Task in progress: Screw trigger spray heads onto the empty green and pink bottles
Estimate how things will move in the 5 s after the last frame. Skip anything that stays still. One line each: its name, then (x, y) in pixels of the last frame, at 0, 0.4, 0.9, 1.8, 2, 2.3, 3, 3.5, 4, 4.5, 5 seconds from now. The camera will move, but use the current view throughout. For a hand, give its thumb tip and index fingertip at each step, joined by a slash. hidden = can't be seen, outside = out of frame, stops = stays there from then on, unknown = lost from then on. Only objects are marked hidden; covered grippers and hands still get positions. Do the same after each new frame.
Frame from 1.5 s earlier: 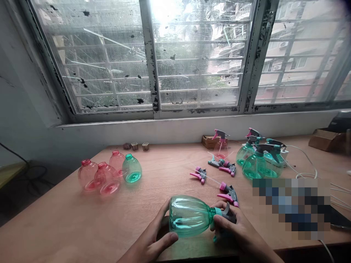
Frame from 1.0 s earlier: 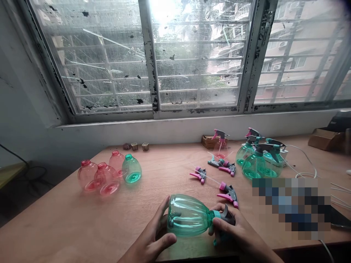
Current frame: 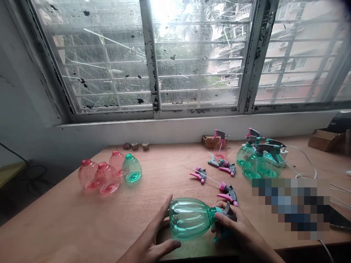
left hand: (177, 241)/(170, 197) (175, 236)/(169, 196) (177, 238)/(169, 196) (175, 232)/(173, 197) (175, 233)/(170, 195) (170, 222)/(173, 196) (174, 226)/(174, 197) (171, 218)/(175, 197) (174, 231)/(171, 197) (177, 237)/(172, 199) (176, 235)/(173, 199)

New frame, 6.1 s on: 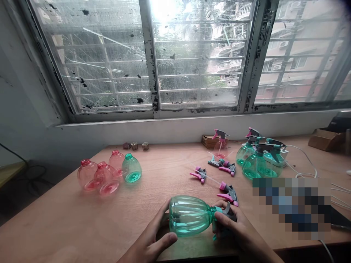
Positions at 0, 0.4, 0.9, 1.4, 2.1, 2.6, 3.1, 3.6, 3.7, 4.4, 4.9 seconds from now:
left hand: (173, 232)/(171, 198) (177, 239)/(170, 196) (175, 236)/(171, 198) (172, 235)/(170, 197) (174, 237)/(171, 199) (173, 231)/(168, 197) (175, 242)/(168, 199) (178, 247)/(168, 199) (175, 241)/(169, 200) (179, 251)/(173, 199) (178, 246)/(174, 201)
right hand: (215, 212)/(215, 213) (214, 210)/(215, 212) (214, 216)/(214, 212) (210, 221)/(211, 216) (212, 218)/(215, 220) stops

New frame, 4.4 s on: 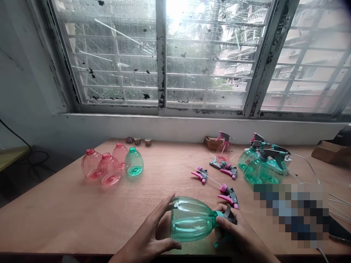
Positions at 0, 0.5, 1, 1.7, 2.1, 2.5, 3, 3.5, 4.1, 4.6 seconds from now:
green spray bottle with grey and teal trigger head: (197, 219) (197, 218) (196, 219) (195, 224) (196, 224) (196, 225) (195, 226) (193, 218) (197, 223) (264, 170)
left hand: (180, 245)/(175, 195) (180, 240)/(177, 196) (177, 242)/(171, 194) (178, 248)/(173, 198) (182, 259)/(177, 201) (182, 262)/(180, 204) (178, 248)/(174, 196) (177, 239)/(173, 197) (180, 249)/(176, 201) (181, 244)/(186, 208)
right hand: (215, 216)/(215, 219) (216, 216)/(216, 219) (216, 218)/(214, 218) (215, 222)/(213, 218) (216, 212)/(211, 215) (218, 205)/(210, 213) (230, 203)/(210, 210) (222, 202)/(214, 213) (226, 203)/(219, 205) (288, 150)/(288, 147)

